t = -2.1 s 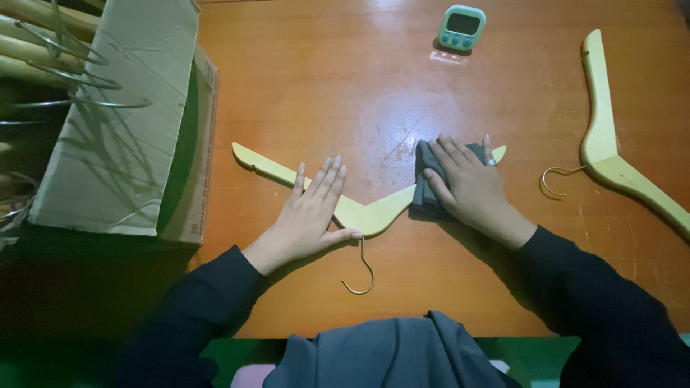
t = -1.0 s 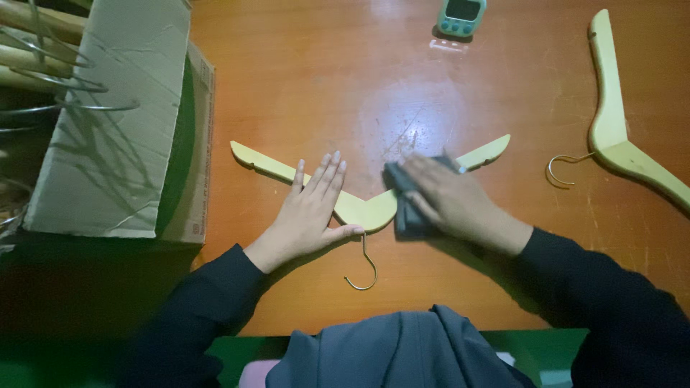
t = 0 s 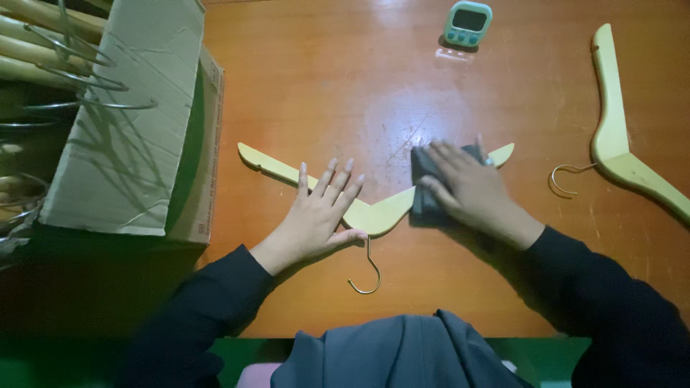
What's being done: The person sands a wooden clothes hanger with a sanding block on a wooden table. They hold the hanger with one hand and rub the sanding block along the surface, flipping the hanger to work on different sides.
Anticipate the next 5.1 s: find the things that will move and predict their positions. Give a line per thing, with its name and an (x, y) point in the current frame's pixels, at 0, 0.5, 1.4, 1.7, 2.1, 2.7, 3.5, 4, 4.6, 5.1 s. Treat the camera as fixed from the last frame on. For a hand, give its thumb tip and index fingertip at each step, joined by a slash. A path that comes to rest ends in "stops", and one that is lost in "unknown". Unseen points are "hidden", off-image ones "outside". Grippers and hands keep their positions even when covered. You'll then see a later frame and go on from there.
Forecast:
dark gray folded sanding pad: (444, 186) (419, 201) (445, 185) (415, 215) (448, 178) (444, 181) (473, 181) (415, 221) (414, 219) (477, 187)
right hand: (425, 182)/(425, 145) (403, 197)/(399, 161) (429, 178)/(429, 145) (401, 216)/(394, 178) (433, 168)/(433, 135) (427, 173)/(424, 140) (460, 174)/(461, 141) (406, 223)/(397, 187) (406, 220)/(393, 184) (464, 179)/(470, 147)

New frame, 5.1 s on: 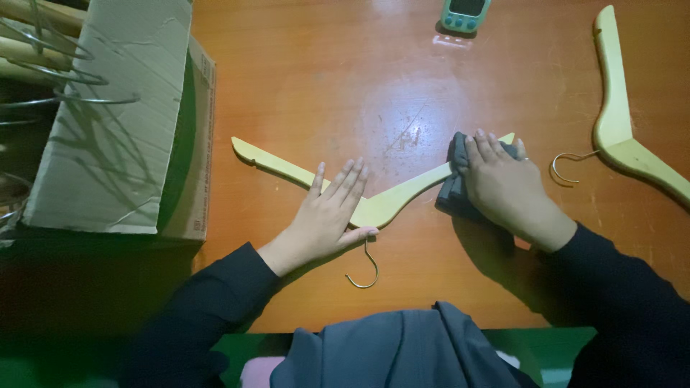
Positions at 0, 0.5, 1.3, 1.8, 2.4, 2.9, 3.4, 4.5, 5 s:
dark gray folded sanding pad: (478, 178) (441, 191) (438, 187) (420, 205) (414, 209) (455, 183) (412, 208) (441, 186) (437, 191)
right hand: (464, 170)/(470, 137) (425, 187)/(426, 150) (410, 191)/(417, 144) (400, 211)/(387, 176) (395, 206)/(383, 172) (437, 171)/(432, 143) (393, 210)/(382, 177) (418, 184)/(417, 147) (415, 188)/(409, 154)

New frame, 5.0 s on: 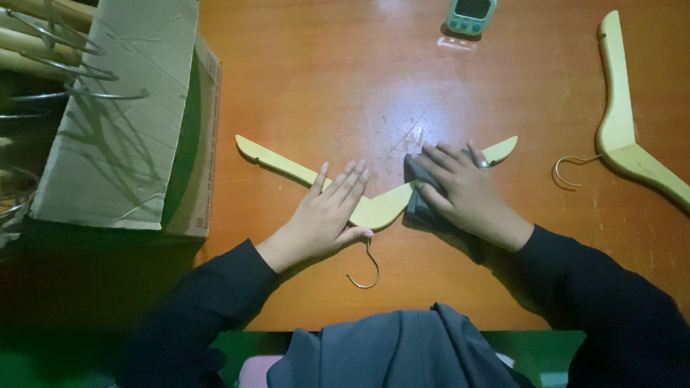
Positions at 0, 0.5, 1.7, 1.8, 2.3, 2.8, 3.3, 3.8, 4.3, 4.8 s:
dark gray folded sanding pad: (440, 192) (427, 206) (411, 221) (423, 213) (409, 233) (411, 220) (424, 205) (419, 219) (416, 227) (471, 186)
right hand: (418, 188)/(412, 154) (411, 206)/(395, 172) (402, 230)/(379, 197) (406, 218)/(389, 183) (400, 240)/(374, 210) (400, 227)/(378, 195) (406, 216)/(389, 177) (398, 232)/(376, 204) (396, 237)/(371, 212) (458, 173)/(440, 148)

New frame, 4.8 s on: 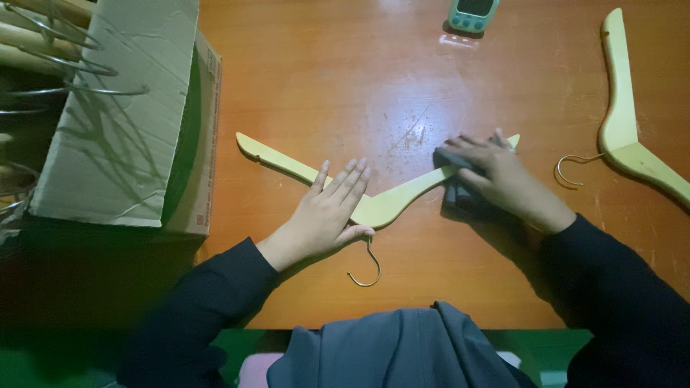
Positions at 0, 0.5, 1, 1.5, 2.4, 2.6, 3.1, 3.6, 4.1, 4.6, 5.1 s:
dark gray folded sanding pad: (472, 184) (475, 181) (439, 209) (437, 215) (446, 200) (430, 220) (442, 201) (450, 195) (438, 205) (428, 225) (428, 221)
right hand: (459, 171)/(441, 146) (456, 170)/(445, 145) (418, 215)/(399, 180) (420, 216)/(395, 189) (424, 202)/(403, 174) (416, 228)/(387, 201) (424, 205)/(402, 177) (429, 194)/(408, 165) (419, 206)/(397, 178) (411, 228)/(386, 201) (410, 223)/(389, 193)

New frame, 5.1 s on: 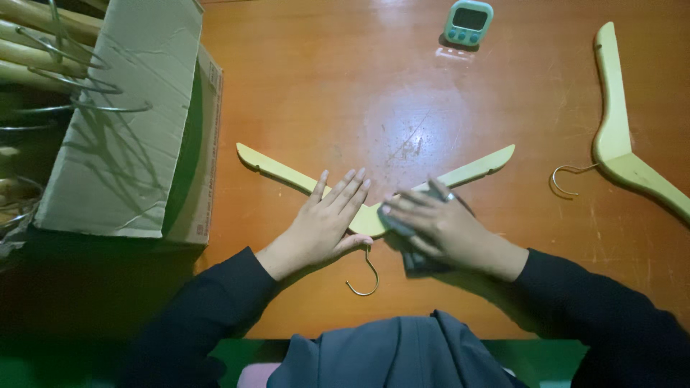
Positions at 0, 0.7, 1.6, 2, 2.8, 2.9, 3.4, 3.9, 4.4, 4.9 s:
dark gray folded sanding pad: (426, 231) (425, 226) (425, 231) (441, 205) (435, 212) (424, 229) (433, 220) (449, 200) (429, 222) (422, 244)
right hand: (407, 233)/(387, 204) (410, 231)/(386, 204) (406, 239)/(385, 208) (422, 209)/(404, 177) (416, 212)/(400, 180) (406, 231)/(387, 200) (414, 220)/(398, 187) (429, 196)/(417, 165) (413, 222)/(395, 191) (405, 250)/(382, 221)

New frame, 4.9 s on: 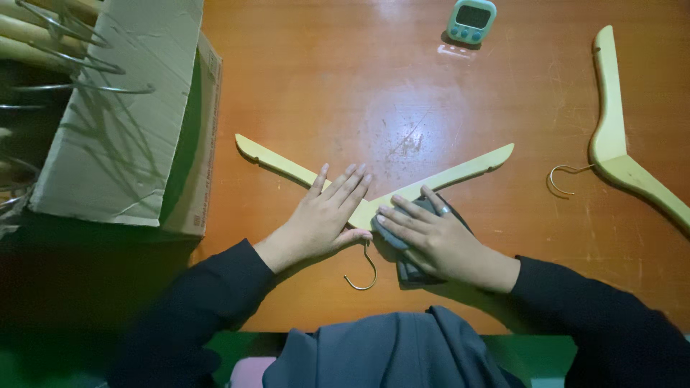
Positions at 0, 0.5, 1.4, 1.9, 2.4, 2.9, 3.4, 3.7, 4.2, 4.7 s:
dark gray folded sanding pad: (420, 239) (436, 211) (420, 224) (434, 208) (432, 208) (417, 231) (429, 211) (416, 238) (431, 208) (441, 196)
right hand: (404, 244)/(382, 215) (416, 212)/(402, 178) (410, 232)/(382, 200) (420, 210)/(396, 181) (415, 211)/(393, 181) (405, 239)/(379, 208) (414, 215)/(394, 181) (407, 251)/(375, 225) (417, 211)/(397, 179) (427, 194)/(409, 166)

